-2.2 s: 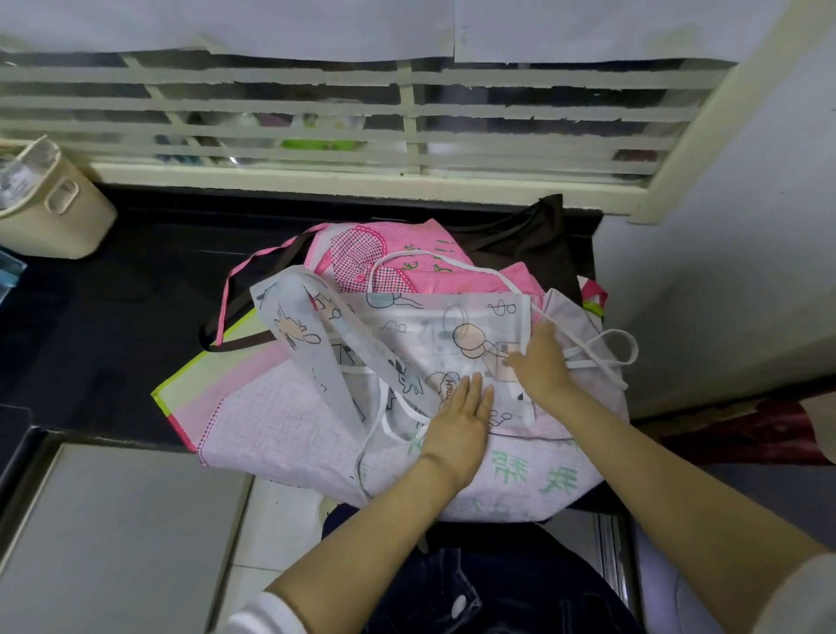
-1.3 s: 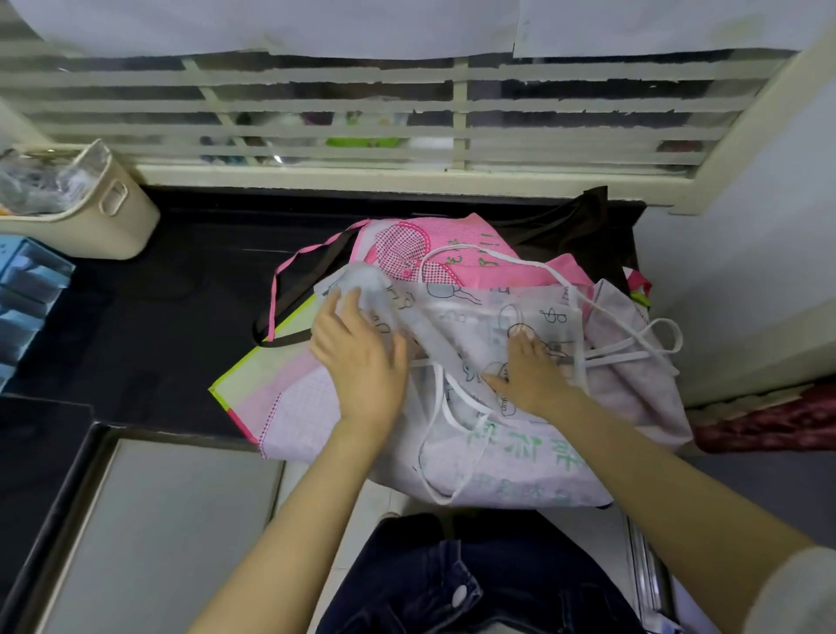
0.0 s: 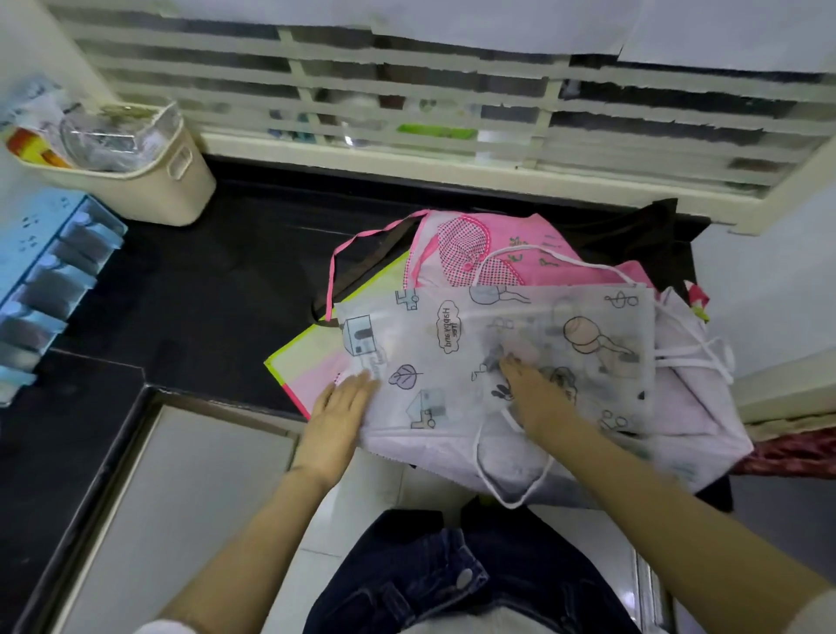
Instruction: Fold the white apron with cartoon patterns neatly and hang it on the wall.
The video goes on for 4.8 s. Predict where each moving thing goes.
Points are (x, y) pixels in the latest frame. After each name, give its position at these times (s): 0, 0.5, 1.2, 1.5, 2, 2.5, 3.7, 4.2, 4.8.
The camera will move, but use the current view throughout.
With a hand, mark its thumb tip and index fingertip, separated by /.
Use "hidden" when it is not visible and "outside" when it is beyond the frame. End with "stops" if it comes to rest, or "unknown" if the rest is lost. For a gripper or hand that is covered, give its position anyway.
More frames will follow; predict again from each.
left hand: (331, 446)/(374, 386) (342, 423)/(378, 371) (362, 442)/(385, 386) (378, 381)/(385, 347) (355, 343)/(352, 348) (360, 352)/(367, 317) (453, 358)/(464, 328) (468, 366)/(461, 343) (446, 330)/(437, 296)
right hand: (509, 398)/(499, 352) (535, 417)/(503, 372) (510, 435)/(493, 400) (508, 371)/(500, 340) (489, 367)/(493, 324) (514, 332)/(519, 297) (527, 340)/(539, 303) (538, 346)/(539, 310) (513, 412)/(524, 364)

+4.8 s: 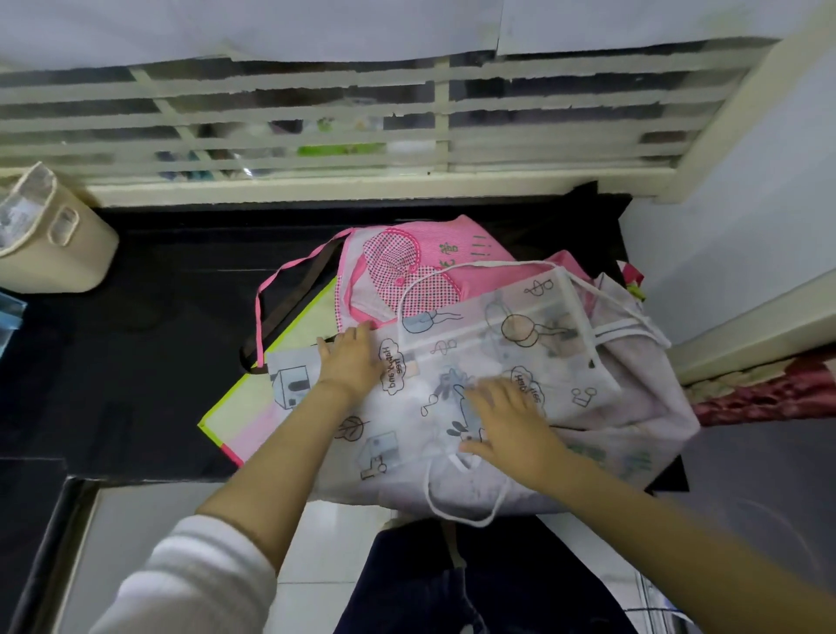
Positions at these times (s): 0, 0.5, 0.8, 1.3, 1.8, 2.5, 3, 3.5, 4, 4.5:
left hand: (383, 358)/(370, 322) (386, 363)/(376, 338) (372, 352)/(368, 343) (373, 423)/(381, 392) (457, 433)/(474, 373) (395, 385)/(409, 345) (333, 354)/(323, 364) (265, 412)/(263, 373) (371, 433)/(415, 394) (364, 436)/(397, 420)
right hand: (459, 435)/(465, 381) (504, 439)/(510, 460) (511, 393)/(519, 402) (512, 325)/(525, 309) (544, 382)/(552, 394) (479, 414)/(460, 358) (479, 418)/(460, 355) (484, 417)/(461, 354) (515, 439)/(467, 402) (510, 477)/(476, 421)

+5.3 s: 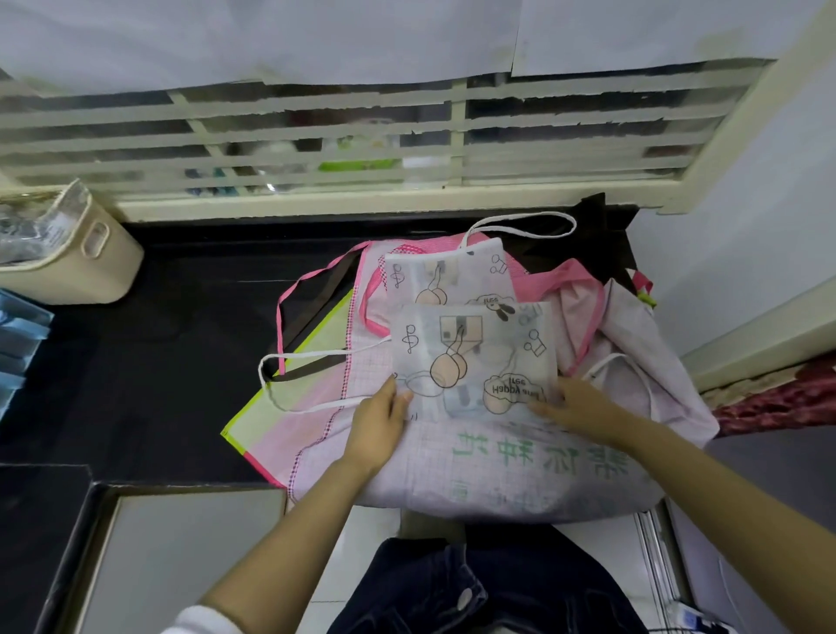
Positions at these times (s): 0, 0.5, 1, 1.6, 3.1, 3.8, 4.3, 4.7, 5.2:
white cartoon-print apron: (470, 346) (460, 365) (457, 362) (457, 359) (460, 373) (472, 364) (467, 367) (468, 367) (462, 362)
left hand: (405, 389)/(402, 404) (400, 400)/(403, 413) (393, 399)/(392, 408) (430, 403)/(431, 376) (424, 371)/(419, 311) (350, 369)/(358, 343) (300, 379)/(301, 393) (397, 442)/(411, 395) (444, 452)/(428, 402)
right hand: (526, 401)/(543, 408) (520, 387)/(528, 385) (518, 378)/(536, 394) (520, 375)/(532, 392) (474, 348)/(468, 300) (423, 398)/(408, 359) (421, 399)/(407, 360) (430, 396)/(405, 356) (541, 450)/(527, 403)

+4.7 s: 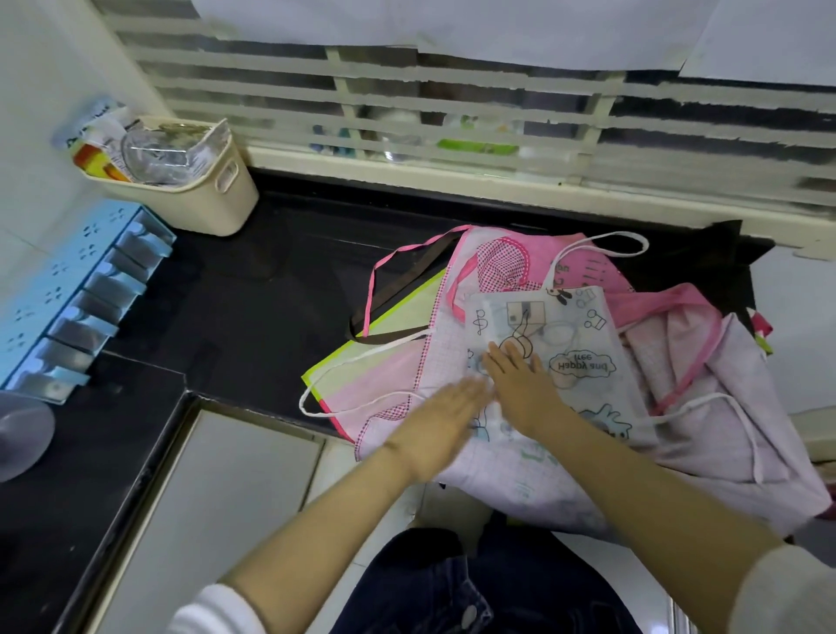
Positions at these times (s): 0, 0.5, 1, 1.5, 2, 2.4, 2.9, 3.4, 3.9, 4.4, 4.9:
white cartoon-print apron: (551, 369) (541, 363) (547, 377) (543, 372) (539, 363) (535, 354) (532, 350) (521, 356) (523, 356) (527, 359) (541, 383)
left hand: (465, 424)/(487, 382) (507, 446)/(500, 394) (486, 424)/(494, 420) (491, 419)/(493, 416) (474, 371)/(478, 367) (480, 367)/(477, 359) (470, 337)/(460, 342) (457, 358)/(448, 341) (516, 362)/(507, 344) (527, 366)/(512, 334) (506, 382)/(531, 337)
right hand: (502, 388)/(484, 344) (607, 471)/(600, 421) (598, 461)/(586, 433) (604, 431)/(578, 402) (611, 376)/(601, 378) (596, 355)/(599, 363) (591, 338)/(602, 340) (580, 340)/(597, 344) (601, 327)/(603, 308) (540, 361)/(550, 327) (563, 350)/(578, 344)

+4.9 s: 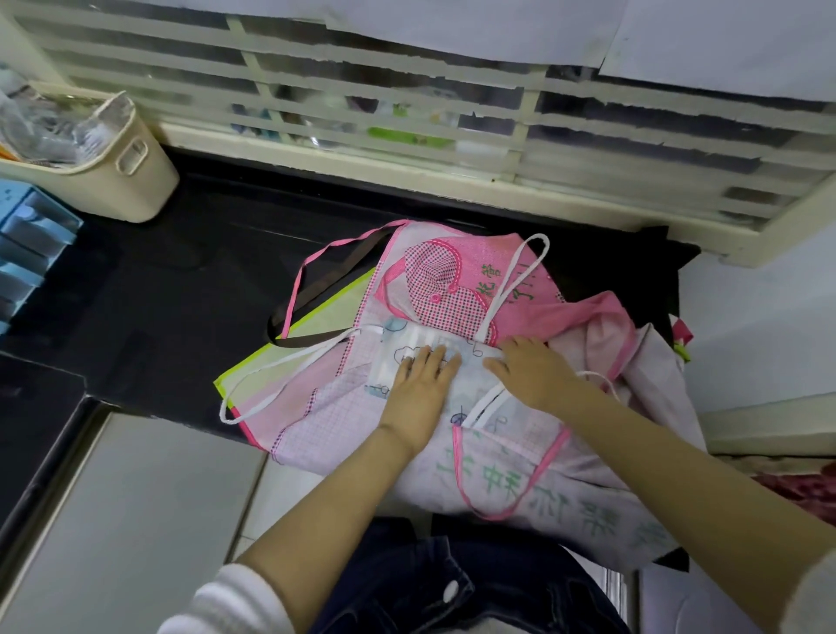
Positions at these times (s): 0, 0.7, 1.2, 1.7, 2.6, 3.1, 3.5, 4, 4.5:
white cartoon-print apron: (464, 390) (455, 423) (455, 423) (434, 431) (416, 401) (412, 391) (409, 382) (406, 369) (409, 369)
left hand: (428, 388)/(455, 342) (438, 444)/(466, 412) (437, 459)/(463, 410) (371, 482)/(445, 437) (380, 431)/(382, 444) (390, 399)/(368, 425) (377, 385)/(373, 398) (375, 377)/(369, 370) (414, 396)/(410, 358)
right hand: (486, 356)/(504, 348) (494, 416)/(501, 431) (498, 419)/(506, 413) (515, 475)/(481, 431) (454, 429)/(458, 441) (464, 360)/(457, 372) (421, 394)/(437, 389) (426, 378)/(445, 387) (432, 364)/(440, 364)

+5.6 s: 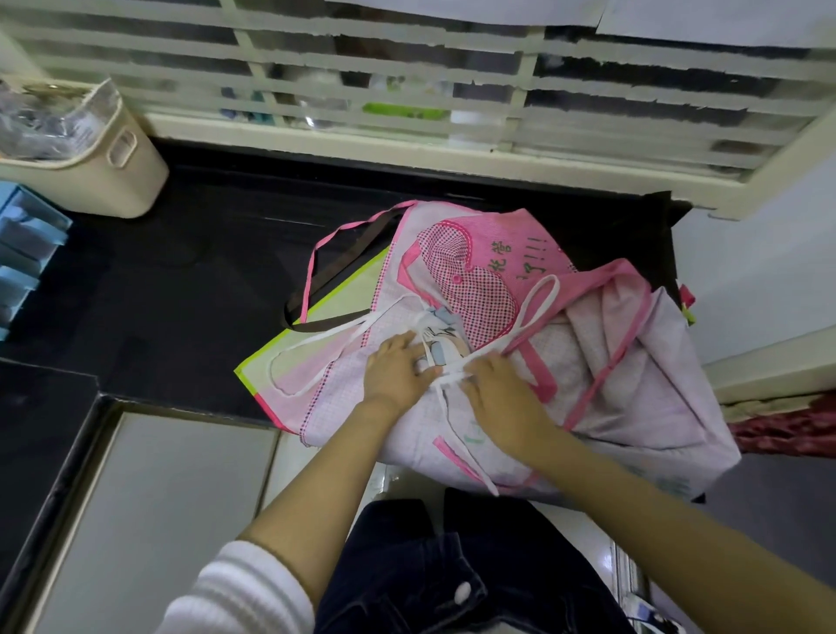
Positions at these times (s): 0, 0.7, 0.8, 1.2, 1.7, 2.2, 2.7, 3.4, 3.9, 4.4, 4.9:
white cartoon-print apron: (439, 346) (432, 347) (433, 346) (424, 347) (423, 340) (449, 333) (461, 330) (467, 386) (480, 365) (476, 366) (478, 333)
left hand: (440, 364)/(428, 342) (441, 373)/(427, 347) (439, 373)/(427, 357) (441, 376)/(427, 377) (425, 373)/(416, 378) (442, 371)/(426, 381) (444, 383)/(442, 376) (385, 329)/(397, 342) (468, 315)/(465, 281) (443, 322)/(457, 331) (417, 341)/(427, 356)
right hand: (464, 377)/(465, 370) (409, 343)/(451, 318) (409, 343)/(448, 326) (421, 349)/(445, 338) (430, 333)/(455, 334) (463, 322)/(468, 321) (472, 318)/(460, 310) (479, 372)/(485, 374) (483, 353)/(490, 343) (492, 361)/(484, 326) (492, 332)/(491, 304)

